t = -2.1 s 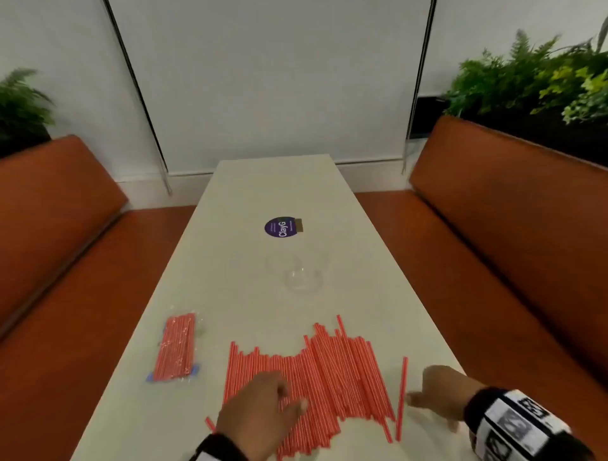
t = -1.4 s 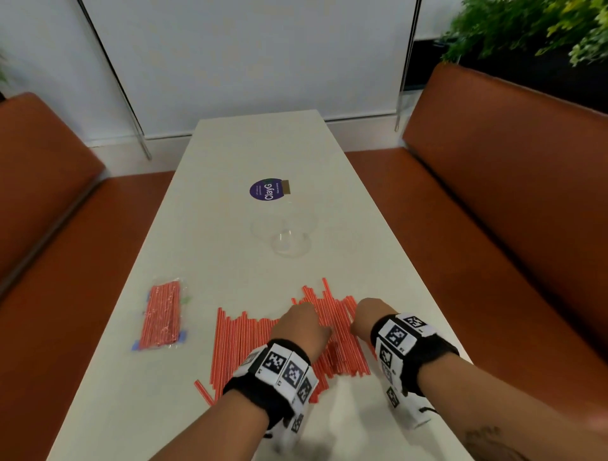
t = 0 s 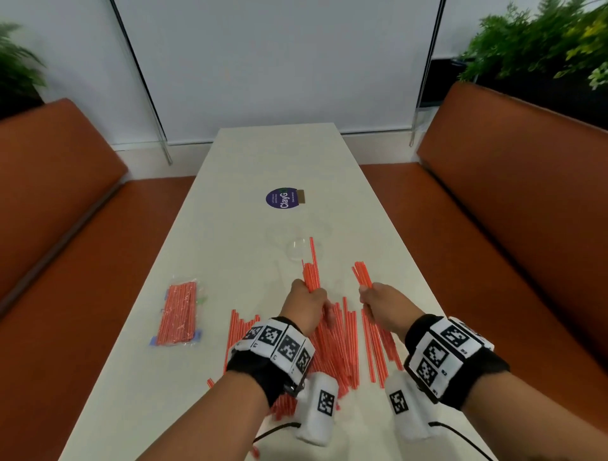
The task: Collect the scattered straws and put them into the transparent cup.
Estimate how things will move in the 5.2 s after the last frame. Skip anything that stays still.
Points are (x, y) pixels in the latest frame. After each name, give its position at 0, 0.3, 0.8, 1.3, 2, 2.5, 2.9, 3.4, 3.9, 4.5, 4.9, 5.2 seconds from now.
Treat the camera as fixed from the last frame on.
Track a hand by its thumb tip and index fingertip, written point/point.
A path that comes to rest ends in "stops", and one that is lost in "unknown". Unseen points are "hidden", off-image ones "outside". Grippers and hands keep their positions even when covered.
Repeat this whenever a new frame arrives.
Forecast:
bunch of red straws: (374, 309) (339, 242) (295, 198) (292, 228) (288, 251) (288, 251) (288, 251) (288, 251) (288, 251) hidden hidden hidden
bunch of red straws: (313, 290) (283, 282) (268, 288) (270, 283) (280, 295) (303, 308) (310, 311) (307, 295) (313, 271) (311, 250) hidden hidden
left hand: (318, 292)/(321, 289) (292, 272)/(299, 285) (279, 281)/(280, 298) (281, 276)/(281, 293) (278, 259)/(290, 279) (290, 257)/(278, 246) (294, 258)/(317, 271) (321, 279)/(327, 280) (296, 248)/(306, 253) (291, 252)/(288, 251) (287, 274)/(279, 287) (311, 333)/(296, 347)
right hand: (361, 288)/(359, 302) (329, 220)/(330, 229) (293, 195)/(298, 197) (295, 242)/(307, 230) (282, 296)/(297, 302) (289, 315)/(309, 334) (291, 317)/(310, 335) (297, 297)/(292, 313) (300, 272)/(302, 281) (312, 242)/(322, 227) (382, 305)/(394, 309) (345, 330)/(357, 336)

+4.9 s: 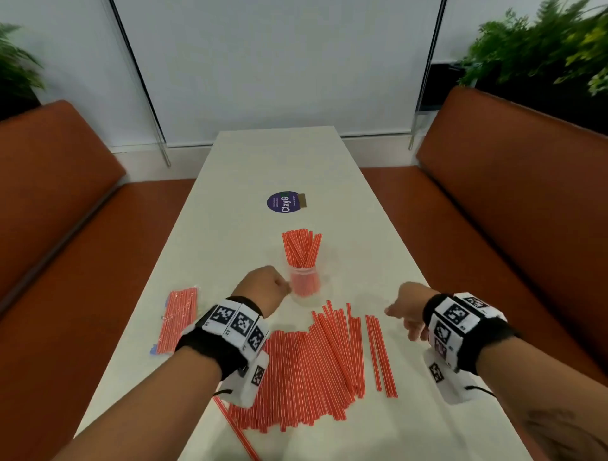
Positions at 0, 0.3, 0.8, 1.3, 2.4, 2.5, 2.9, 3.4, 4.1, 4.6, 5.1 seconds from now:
bunch of red straws: hidden hidden (352, 334) (383, 342) (364, 303) (357, 275) (308, 211) hidden hidden hidden hidden
bunch of red straws: hidden hidden hidden hidden (295, 303) (287, 294) (267, 279) (270, 261) (290, 257) hidden hidden
left hand: (290, 280)/(283, 294) (315, 340)/(301, 355) (324, 351)/(311, 363) (332, 349)/(327, 365) (298, 288)/(311, 309) (289, 286)/(300, 304) (268, 285)/(279, 291) (270, 248)/(280, 259) (297, 251)/(277, 237) (305, 252)/(293, 226) (287, 277)/(272, 291)
right hand: (387, 311)/(398, 316) (350, 337)/(361, 343) (356, 345)/(358, 342) (373, 329)/(378, 339) (352, 295)/(349, 301) (344, 261)/(337, 275) (297, 207)/(301, 217) (324, 246)/(322, 259) (323, 262)/(315, 261) (313, 255)/(311, 225) (369, 314)/(376, 328)

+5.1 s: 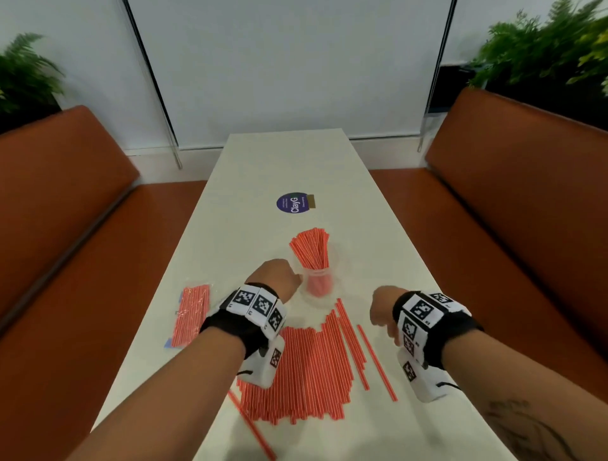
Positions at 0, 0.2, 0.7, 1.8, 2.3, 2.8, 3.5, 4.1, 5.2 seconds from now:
bunch of red straws: hidden hidden (332, 335) (380, 321) (341, 221) (320, 194) (320, 244) hidden hidden
bunch of red straws: hidden hidden hidden (330, 327) (303, 303) (288, 300) (299, 296) (314, 293) (319, 233)
left hand: (298, 274)/(283, 288) (301, 315)/(288, 330) (286, 342)/(284, 360) (327, 347)/(319, 330) (305, 313)/(306, 304) (290, 310)/(294, 303) (298, 301)/(302, 296) (313, 289)/(306, 260) (301, 270)/(301, 261)
right hand: (378, 312)/(385, 326) (368, 336)/(370, 340) (335, 338)/(336, 340) (377, 318)/(375, 315) (332, 213)/(332, 205) (317, 182)/(317, 186) (317, 249)/(325, 260) (299, 273)/(291, 301) (315, 229)/(317, 241)

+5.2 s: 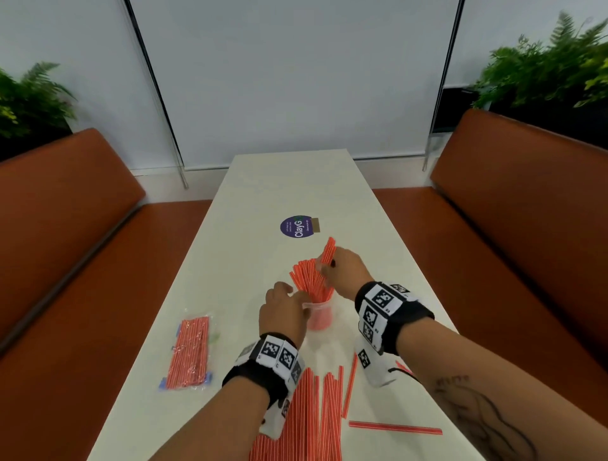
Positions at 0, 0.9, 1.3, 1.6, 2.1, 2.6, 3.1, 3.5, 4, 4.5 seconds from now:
single red straw: (350, 385) (350, 385) (350, 385) (350, 385) (350, 385) (359, 367) (359, 365) (368, 371) (358, 293) (311, 281)
single red straw: (395, 428) (395, 428) (395, 428) (395, 428) (395, 428) (395, 428) (395, 428) (398, 428) (400, 309) (321, 275)
single red straw: (404, 369) (404, 369) (404, 369) (404, 369) (404, 369) (423, 389) (428, 421) (411, 433) (403, 325) (314, 273)
left hand: (305, 305)/(305, 294) (337, 312)/(312, 258) (323, 285)/(316, 279) (312, 277)/(300, 269) (308, 272)/(299, 248) (368, 377)/(358, 378) (351, 362)/(347, 358) (360, 374)/(350, 369) (355, 287)/(366, 291) (302, 277)/(307, 279)
right hand: (320, 262)/(322, 275) (331, 293)/(321, 258) (315, 294)/(318, 275) (314, 278)/(320, 270) (351, 257)/(358, 230) (407, 378)/(419, 376) (424, 393)/(419, 382) (405, 429)/(409, 416) (404, 320)/(396, 329) (320, 277)/(320, 289)

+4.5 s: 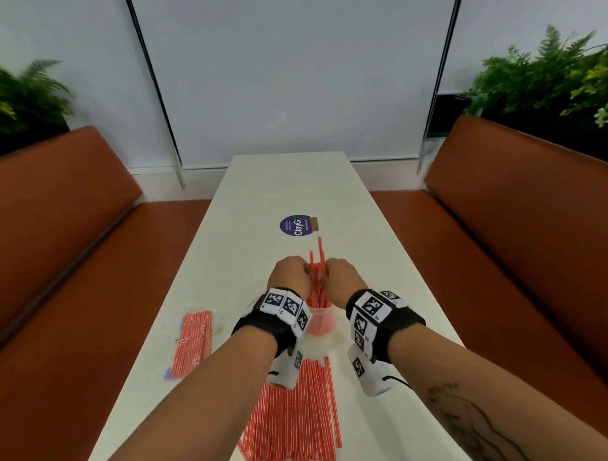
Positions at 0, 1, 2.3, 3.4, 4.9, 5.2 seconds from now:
bunch of red straws: hidden (318, 405) (329, 316) (318, 284) hidden hidden
bunch of red straws: hidden (257, 396) (273, 357) (287, 336) (289, 340) (294, 328)
left hand: (304, 271)/(309, 274) (275, 389)/(255, 389) (274, 367)/(270, 364) (292, 328)/(288, 331) (298, 331)/(295, 339) (291, 308)/(284, 306)
right hand: (322, 271)/(321, 283) (306, 386)/(317, 393) (317, 299)/(311, 298) (333, 276)/(322, 274) (322, 272)/(316, 250) (287, 356)/(282, 316)

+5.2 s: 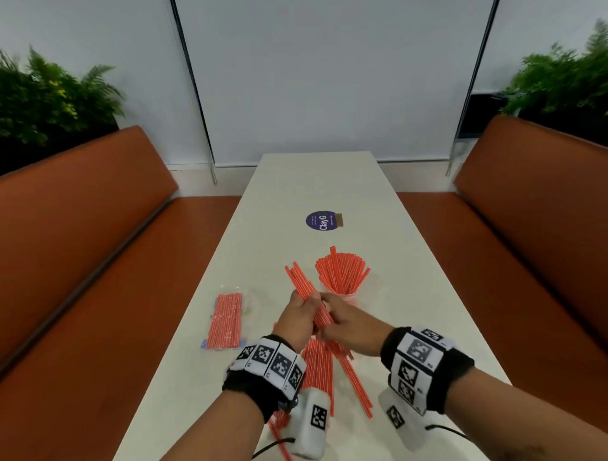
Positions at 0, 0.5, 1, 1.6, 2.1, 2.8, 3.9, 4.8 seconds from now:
bunch of red straws: (318, 309) (342, 340) (353, 292) (346, 316) (347, 259) (341, 268) hidden hidden
left hand: (316, 290)/(309, 290) (322, 275)/(322, 271) (321, 298)/(351, 327) (333, 312)/(353, 344) (330, 283)/(310, 265) (348, 267)/(337, 242) (343, 262)/(335, 261) (344, 279)/(332, 242)
right hand: (312, 332)/(308, 297) (317, 335)/(324, 347) (336, 276)/(337, 292) (326, 305)/(334, 326) (332, 263)/(338, 263) (347, 268)/(344, 242) (335, 277)/(343, 271) (344, 280)/(351, 242)

